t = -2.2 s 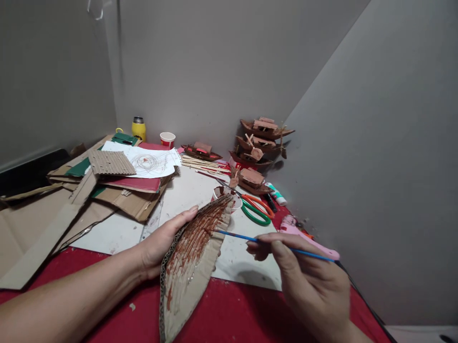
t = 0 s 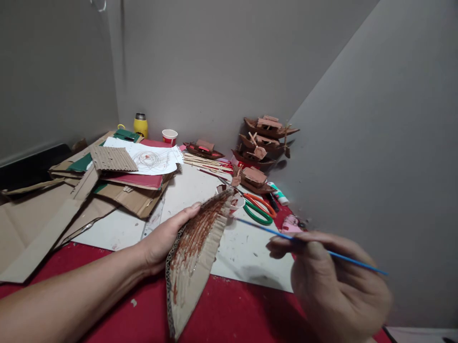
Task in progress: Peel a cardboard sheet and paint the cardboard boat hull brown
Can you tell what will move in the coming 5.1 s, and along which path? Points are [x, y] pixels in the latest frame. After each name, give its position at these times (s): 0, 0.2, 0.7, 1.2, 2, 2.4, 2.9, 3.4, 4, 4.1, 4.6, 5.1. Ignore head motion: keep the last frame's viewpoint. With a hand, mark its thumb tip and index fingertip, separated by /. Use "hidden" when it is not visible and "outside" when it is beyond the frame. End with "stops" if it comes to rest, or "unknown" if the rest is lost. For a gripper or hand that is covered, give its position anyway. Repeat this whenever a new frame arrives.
cardboard boat hull: [195, 255] [191, 244] [186, 236] [185, 236] [193, 250] [192, 251] [193, 252] [194, 255] stops
blue paintbrush: [301, 242] [299, 212] [246, 195] [273, 195] [256, 253] [253, 274] [256, 277] [257, 267] [254, 269] [252, 281] [254, 270] [264, 262]
left hand: [203, 206]/[218, 209] [194, 199]/[205, 198] [190, 194]/[204, 196] [189, 195]/[204, 197] [201, 202]/[217, 202] [200, 203]/[216, 202] [201, 203]/[217, 203] [203, 206]/[223, 208] stops
right hand: [305, 241]/[297, 235] [308, 213]/[302, 212] [236, 194]/[234, 200] [281, 193]/[277, 193] [271, 248]/[261, 247] [267, 270]/[255, 272] [268, 273]/[256, 275] [268, 262]/[256, 265] [268, 269]/[257, 268] [265, 276]/[253, 278] [265, 267]/[255, 268] [272, 261]/[262, 259]

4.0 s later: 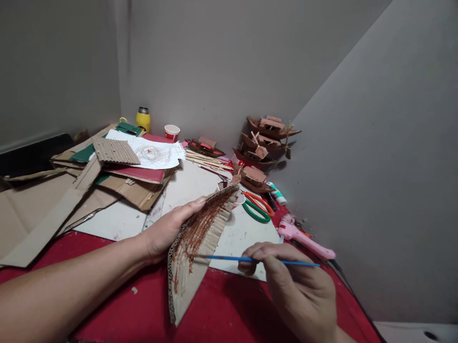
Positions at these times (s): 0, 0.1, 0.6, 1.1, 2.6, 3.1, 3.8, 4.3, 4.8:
blue paintbrush: [254, 260] [251, 271] [254, 261] [263, 254] [257, 263] [250, 272] [254, 276] [257, 260] [256, 254]
right hand: [268, 260]/[257, 259] [264, 266]/[253, 268] [265, 258]/[255, 259] [271, 253]/[262, 251] [270, 264]/[260, 259] [264, 270]/[253, 268] [269, 279]/[256, 274] [267, 263]/[257, 256] [265, 257]/[255, 251]

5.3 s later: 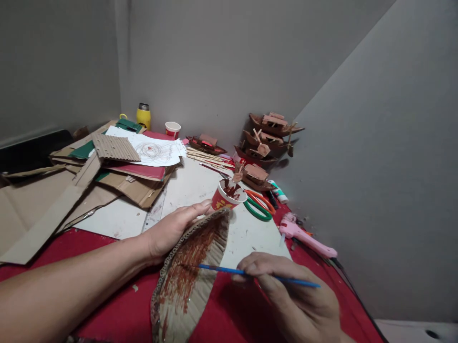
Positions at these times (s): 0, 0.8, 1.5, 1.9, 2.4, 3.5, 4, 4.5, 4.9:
cardboard boat hull: [188, 276] [201, 244] [200, 243] [198, 237] [199, 235] [198, 239] [199, 241] stops
blue paintbrush: [250, 273] [274, 237] [277, 236] [262, 236] [267, 234] [252, 260] [252, 257] [253, 256] [250, 271]
left hand: [215, 203]/[228, 208] [204, 197]/[227, 213] [203, 197]/[230, 212] [201, 194]/[219, 198] [197, 189]/[228, 210] [207, 198]/[226, 201] [209, 202]/[228, 200] [211, 202]/[233, 205] [214, 205]/[234, 202]
right hand: [260, 276]/[250, 270] [276, 240]/[272, 234] [278, 240]/[272, 231] [265, 243]/[260, 232] [268, 243]/[265, 230] [263, 262]/[253, 257] [264, 263]/[256, 254] [264, 260]/[255, 253] [262, 273]/[252, 266]

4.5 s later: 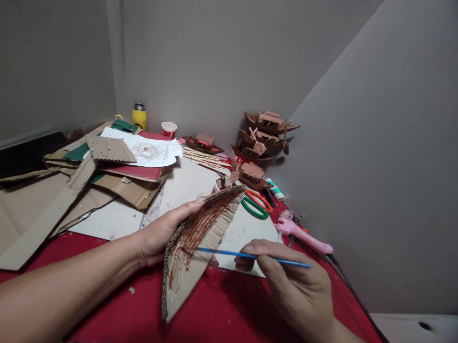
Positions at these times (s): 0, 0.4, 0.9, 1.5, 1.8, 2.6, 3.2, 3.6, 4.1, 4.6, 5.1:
cardboard boat hull: [195, 244] [195, 245] [195, 245] [197, 246] [197, 246] [197, 247] [190, 228] [182, 215] [181, 215] [187, 226] [193, 231]
blue paintbrush: [248, 255] [245, 271] [246, 262] [249, 255] [248, 256] [242, 276] [306, 205] [246, 191] [266, 189] [260, 239] [248, 264]
left hand: [206, 202]/[229, 205] [209, 205]/[229, 201] [210, 205]/[230, 205] [211, 208]/[232, 207] [211, 208]/[233, 208] [211, 208]/[234, 211] [198, 192]/[217, 197] [183, 179]/[202, 190] [181, 179]/[200, 187] [190, 187]/[210, 197] [194, 191]/[219, 204]
right hand: [259, 258]/[250, 252] [257, 272]/[247, 266] [256, 264]/[248, 258] [258, 258]/[250, 251] [261, 259]/[247, 252] [261, 275]/[246, 270] [316, 208]/[308, 203] [243, 187]/[240, 194] [271, 185]/[262, 188] [282, 232]/[268, 235] [264, 256]/[251, 260]

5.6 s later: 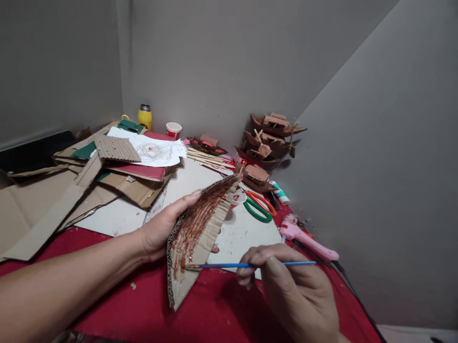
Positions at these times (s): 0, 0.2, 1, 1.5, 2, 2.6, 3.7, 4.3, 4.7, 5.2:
blue paintbrush: [249, 266] [248, 256] [249, 272] [248, 273] [246, 279] [252, 261] [252, 283] [255, 278] [258, 272] [261, 270]
left hand: [201, 194]/[225, 199] [202, 198]/[224, 198] [208, 200]/[228, 199] [208, 199]/[230, 204] [207, 200]/[228, 204] [210, 203]/[229, 202] [208, 201]/[228, 205] [209, 201]/[230, 208] [209, 202]/[230, 205] [212, 205]/[234, 201]
right hand: [265, 260]/[251, 261] [262, 256]/[249, 255] [269, 273]/[255, 270] [267, 275]/[253, 269] [268, 275]/[252, 275] [267, 264]/[252, 259] [273, 277]/[257, 280] [273, 274]/[256, 275] [275, 269]/[258, 270] [269, 270]/[254, 265]

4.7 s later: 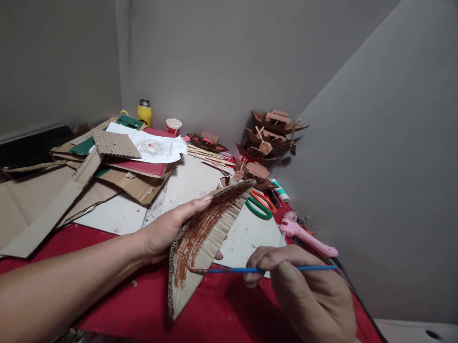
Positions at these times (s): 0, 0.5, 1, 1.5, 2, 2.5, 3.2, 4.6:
right hand: [279, 266]/[262, 268] [273, 267]/[259, 263] [265, 261]/[251, 259] [260, 268]/[249, 267] [259, 264]/[249, 260] [260, 261]/[251, 257] [260, 265]/[250, 262] [259, 264]/[250, 262]

